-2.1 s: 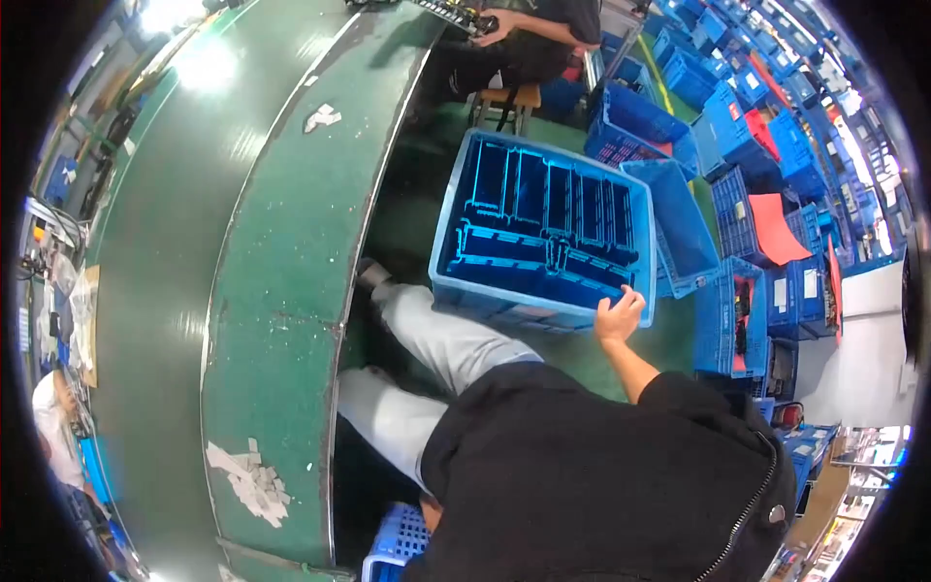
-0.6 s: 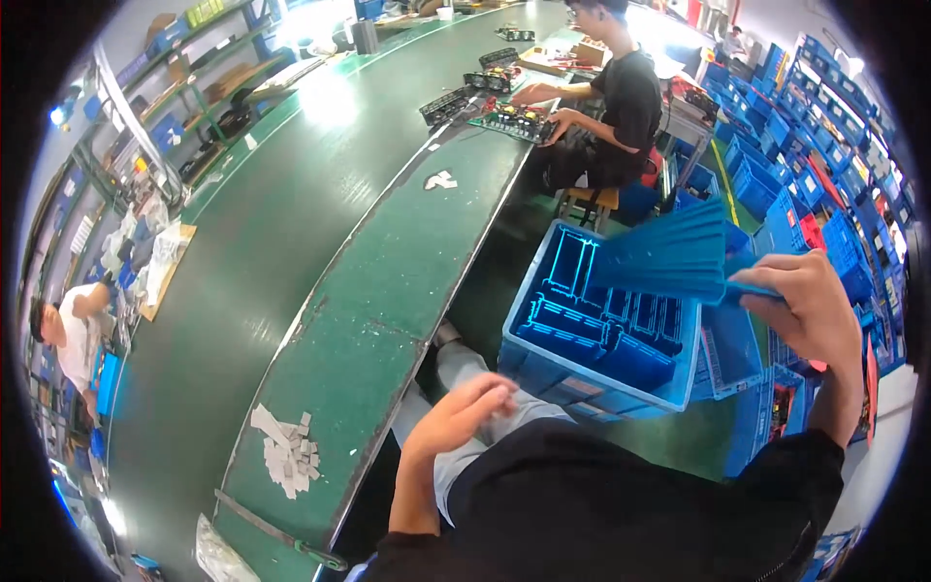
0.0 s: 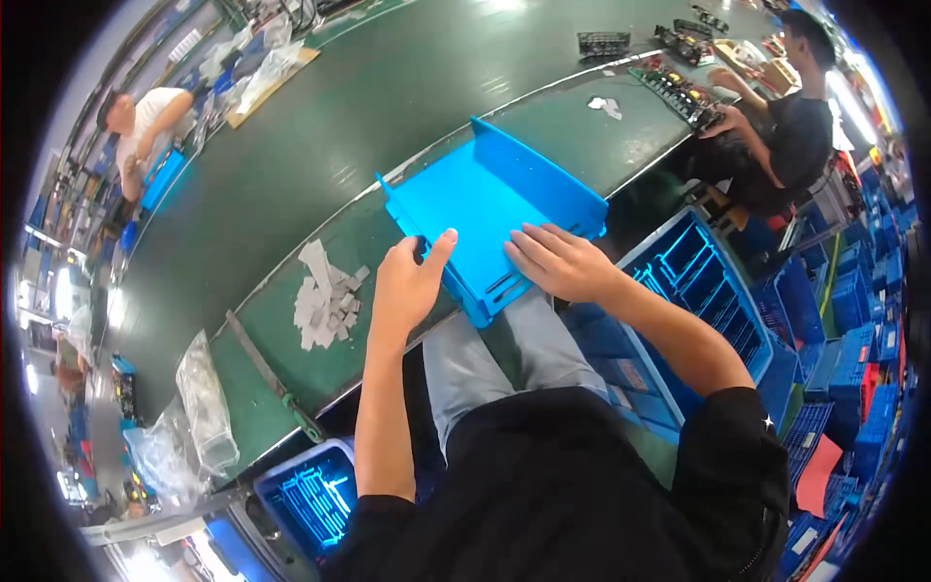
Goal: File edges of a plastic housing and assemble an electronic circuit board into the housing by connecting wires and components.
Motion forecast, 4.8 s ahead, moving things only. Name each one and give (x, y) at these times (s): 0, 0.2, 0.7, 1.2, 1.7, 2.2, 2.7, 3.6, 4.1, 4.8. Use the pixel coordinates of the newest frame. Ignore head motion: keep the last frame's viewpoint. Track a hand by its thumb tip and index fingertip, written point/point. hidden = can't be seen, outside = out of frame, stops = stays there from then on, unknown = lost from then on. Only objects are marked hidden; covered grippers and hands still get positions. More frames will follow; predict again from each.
blue U-shaped housing: (492, 215) (484, 223) (475, 254) (491, 240) (473, 232) (540, 143) (555, 140) (552, 147) (556, 148) (525, 124)
metal file with green handle: (274, 378) (274, 378) (274, 378) (264, 371) (596, 256) (604, 229) (582, 259) (614, 256) (619, 238) (612, 211)
left hand: (454, 233)/(429, 261) (442, 247)/(423, 261) (438, 278)/(423, 280) (483, 340)/(472, 334) (445, 260)/(447, 270) (588, 130)/(487, 98) (609, 115)/(529, 80) (613, 108)/(532, 89) (611, 106)/(537, 96) (579, 83)/(501, 66)
right hand: (534, 264)/(516, 242) (532, 283)/(514, 263) (367, 418)/(352, 410) (302, 435)/(302, 404) (598, 299)/(575, 257) (650, 308)/(643, 268) (626, 335)/(622, 295) (637, 313)/(647, 295) (649, 315)/(647, 310) (645, 279)/(638, 282)

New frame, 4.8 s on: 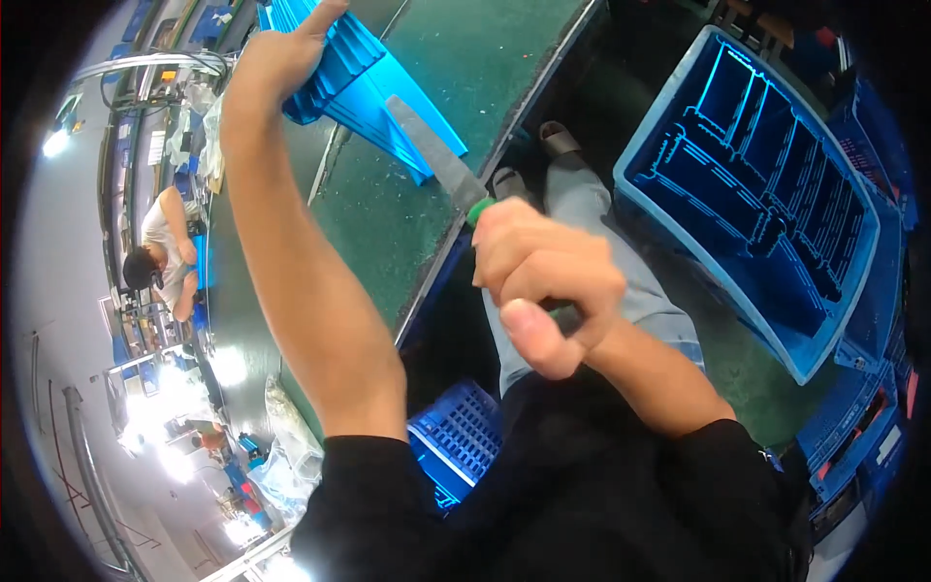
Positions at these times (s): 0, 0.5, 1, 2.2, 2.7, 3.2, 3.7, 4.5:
blue U-shaped housing: (361, 87) (370, 83) (365, 77) (372, 76) (370, 72) (334, 147) (273, 299) (276, 306)
metal file with green handle: (454, 175) (451, 169) (421, 106) (449, 70) (482, 131) (443, 58) (278, 148) (406, 110)
left hand: (340, 10)/(283, 64) (352, 2)/(284, 52) (348, 4)/(301, 52) outside/(310, 55) outside/(311, 54) (254, 82)/(265, 111) (238, 351)/(250, 322) (248, 267)/(220, 279)
right hand: (514, 313)/(519, 308) (506, 325)/(508, 317) (448, 194)/(460, 207) (439, 152)/(450, 159) (512, 296)/(513, 291) (537, 98)/(536, 87) (280, 247)/(320, 187) (442, 168)/(500, 121)

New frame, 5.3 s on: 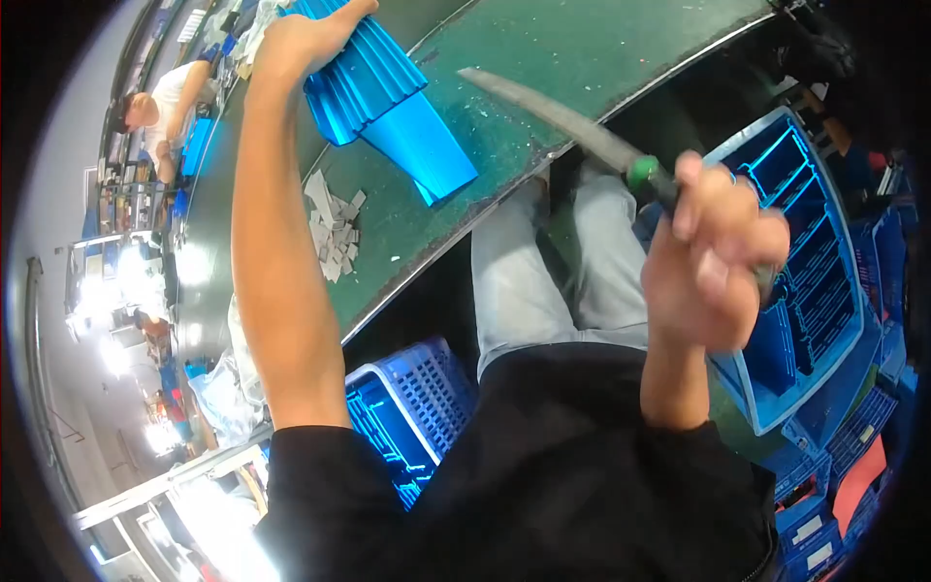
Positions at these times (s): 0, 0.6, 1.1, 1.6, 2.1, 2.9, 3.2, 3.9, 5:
blue U-shaped housing: (386, 109) (379, 105) (379, 115) (373, 107) (357, 99) (371, 111) (373, 102) (376, 106) (389, 106)
metal file with green handle: (599, 141) (498, 235) (499, 268) (477, 194) (455, 194) (478, 225) (483, 207) (485, 230) (463, 130)
left hand: (367, 0)/(299, 47) (357, 1)/(290, 41) (352, 15)/(287, 52) (355, 8)/(290, 48) (342, 12)/(279, 55) (341, 16)/(279, 58) (345, 16)/(284, 51) (350, 15)/(287, 52) (341, 19)/(289, 59)
right hand: (710, 283)/(729, 265) (542, 357)/(543, 358) (543, 397)/(545, 396) (508, 304)/(516, 305) (486, 295)/(482, 294) (492, 341)/(491, 338) (509, 337)/(512, 334) (506, 368)/(509, 369) (485, 260)/(475, 241)

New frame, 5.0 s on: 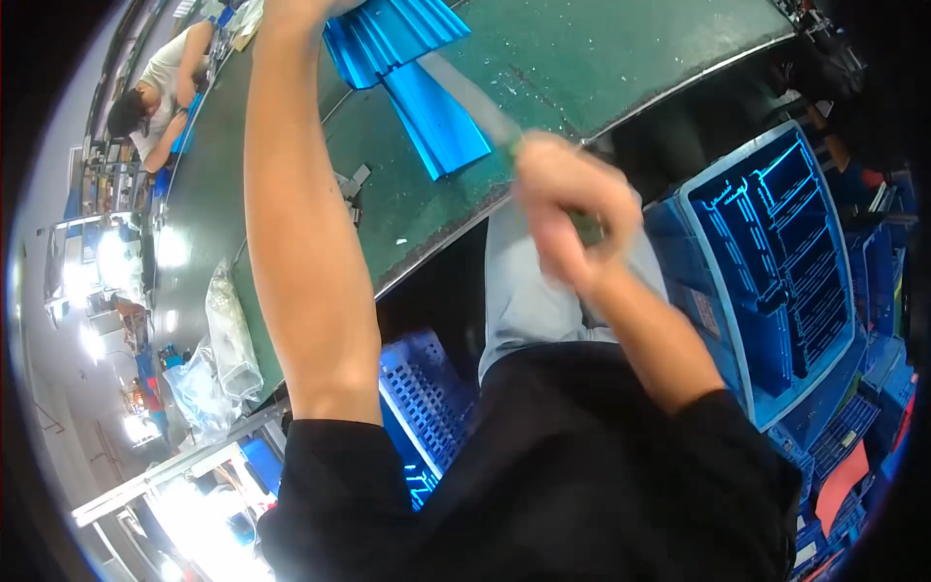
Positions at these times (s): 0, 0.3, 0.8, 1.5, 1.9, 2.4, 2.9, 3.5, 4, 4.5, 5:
blue U-shaped housing: (410, 73) (397, 76) (372, 66) (363, 109) (404, 88) (353, 158) (326, 158) (351, 133) stops
metal file with green handle: (483, 109) (515, 223) (535, 12) (547, 50) stops
left hand: outside outside/(312, 6) outside/(282, 2) (226, 102)/(286, 75) (294, 138)/(332, 111) (291, 349)/(289, 350) (281, 335)/(285, 335) (280, 295)/(280, 292) (285, 309)/(276, 305) (421, 416)/(428, 414) (392, 437)/(397, 435)
right hand: (536, 243)/(528, 220) (555, 388)/(549, 388) (610, 92)/(617, 73) (584, 168)/(550, 121) (442, 133)/(506, 26) (271, 269)/(262, 182) (275, 268)/(285, 195) (455, 301)/(442, 284) (539, 352)/(546, 344) (431, 439)/(419, 423) (396, 428)/(380, 420)

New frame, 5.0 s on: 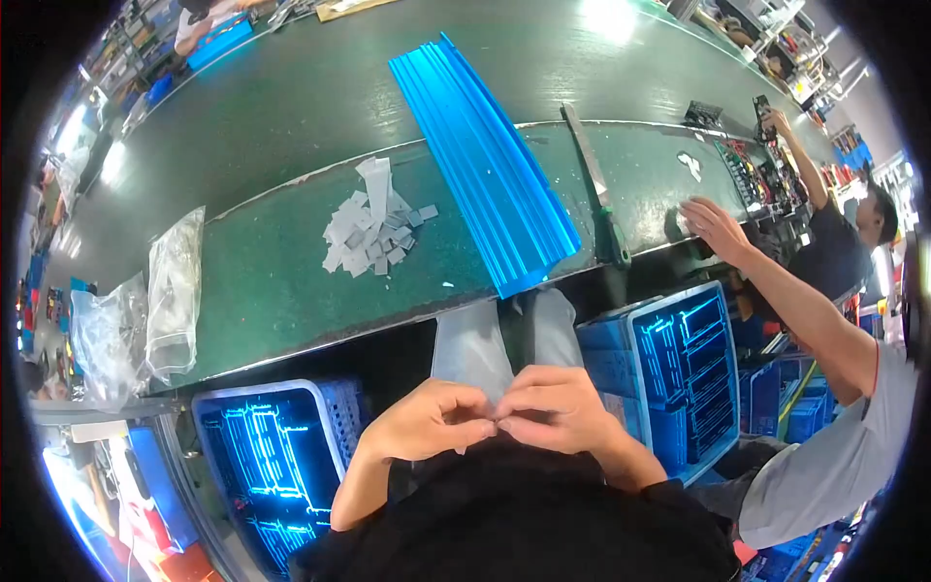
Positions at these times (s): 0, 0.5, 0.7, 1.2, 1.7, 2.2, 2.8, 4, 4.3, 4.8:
blue U-shaped housing: (483, 172) (468, 162) (473, 160) (450, 134) (453, 126) (469, 146) (491, 133) (521, 81) (536, 132) (524, 147)
left hand: (493, 430)/(486, 432) (463, 192)/(472, 187) (461, 193)/(470, 187) (471, 180)/(484, 157) (475, 157)/(506, 151) (468, 136)/(505, 135) (485, 125)/(505, 138) (497, 147)/(494, 157) (513, 147)/(492, 151) (577, 269)/(582, 266)
right hand: (508, 417)/(502, 406) (489, 152)/(482, 145) (485, 161)/(477, 152) (504, 165)/(507, 154) (513, 135)/(517, 127) (528, 139)/(514, 126) (667, 263)/(673, 244) (703, 365)/(691, 355) (687, 365)/(675, 361) (679, 357)/(678, 341)

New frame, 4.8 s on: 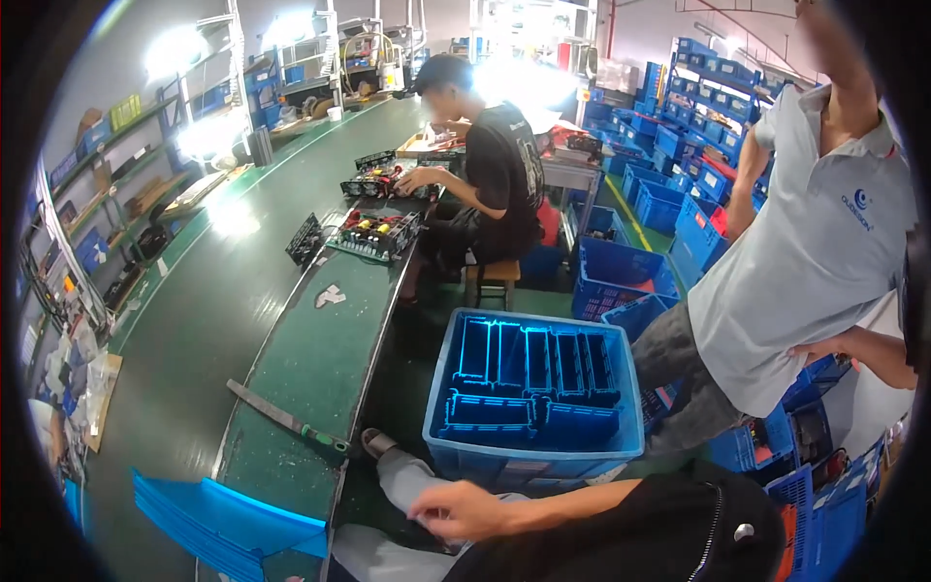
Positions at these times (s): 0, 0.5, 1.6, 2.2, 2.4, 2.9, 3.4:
blue U-shaped housing: (225, 524) (225, 524) (225, 524) (233, 547) (234, 526) (277, 509) (302, 511)
left hand: outside/(301, 577) outside unknown
right hand: (434, 522)/(418, 517) outside outside (297, 578)/(274, 560) (280, 550)/(285, 550) (320, 524)/(317, 525) (375, 498)/(372, 505)

